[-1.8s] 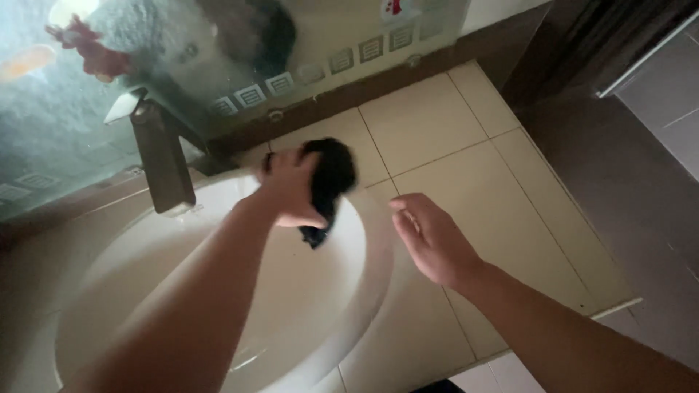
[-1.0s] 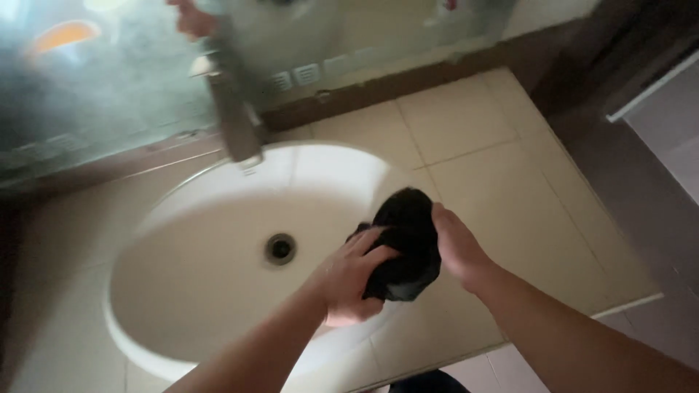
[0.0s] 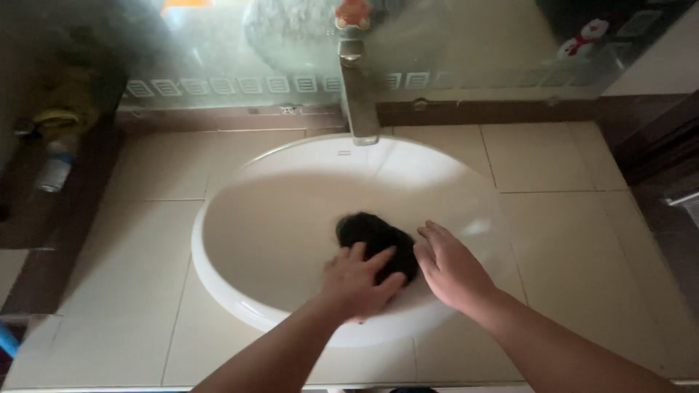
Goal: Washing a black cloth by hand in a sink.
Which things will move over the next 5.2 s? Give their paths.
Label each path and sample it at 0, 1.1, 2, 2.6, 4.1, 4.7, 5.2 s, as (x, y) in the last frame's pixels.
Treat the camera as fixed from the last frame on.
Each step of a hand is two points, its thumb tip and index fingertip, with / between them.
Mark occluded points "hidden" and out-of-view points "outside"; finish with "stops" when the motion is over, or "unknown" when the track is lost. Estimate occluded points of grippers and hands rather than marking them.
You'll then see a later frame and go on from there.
black cloth: (377, 247) (442, 201) (342, 220) (275, 190) (435, 231) (292, 252) (417, 249)
left hand: (401, 283)/(390, 249) (455, 230)/(433, 189) (370, 239)/(344, 204) (293, 219)/(275, 180) (464, 256)/(438, 205) (324, 275)/(296, 241) (447, 268)/(417, 238)
right hand: (418, 246)/(423, 230) (485, 264)/(475, 248) (454, 252)/(454, 236) (409, 261)/(418, 238) (466, 235)/(466, 213) (441, 244)/(435, 223) (447, 228)/(440, 216)

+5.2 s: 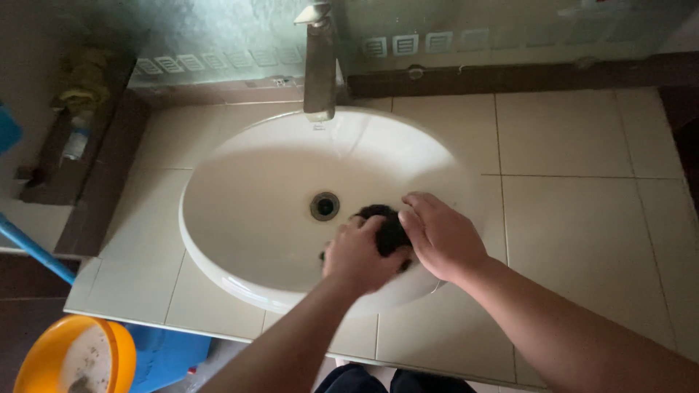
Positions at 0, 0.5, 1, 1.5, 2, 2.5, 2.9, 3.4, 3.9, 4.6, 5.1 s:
black cloth: (379, 233) (265, 206) (360, 239) (256, 200) (351, 232) (392, 214) (372, 184) (320, 165) (308, 134) (312, 166) (304, 175)
left hand: (405, 254)/(384, 221) (297, 237)/(277, 198) (378, 259)/(369, 235) (272, 225)/(268, 186) (369, 263)/(371, 208) (393, 216)/(393, 180) (360, 166)/(358, 143) (293, 181)/(286, 168) (313, 175)/(312, 152) (304, 182)/(307, 152) (298, 195)/(299, 143)
right hand: (405, 214)/(410, 200) (406, 217)/(417, 205) (404, 202)/(415, 216) (388, 211)/(398, 220) (463, 190)/(458, 198) (452, 208)/(456, 194) (355, 233)/(382, 173) (320, 159)/(322, 134) (316, 128)/(298, 111) (324, 127)/(305, 136) (314, 141)/(297, 145)

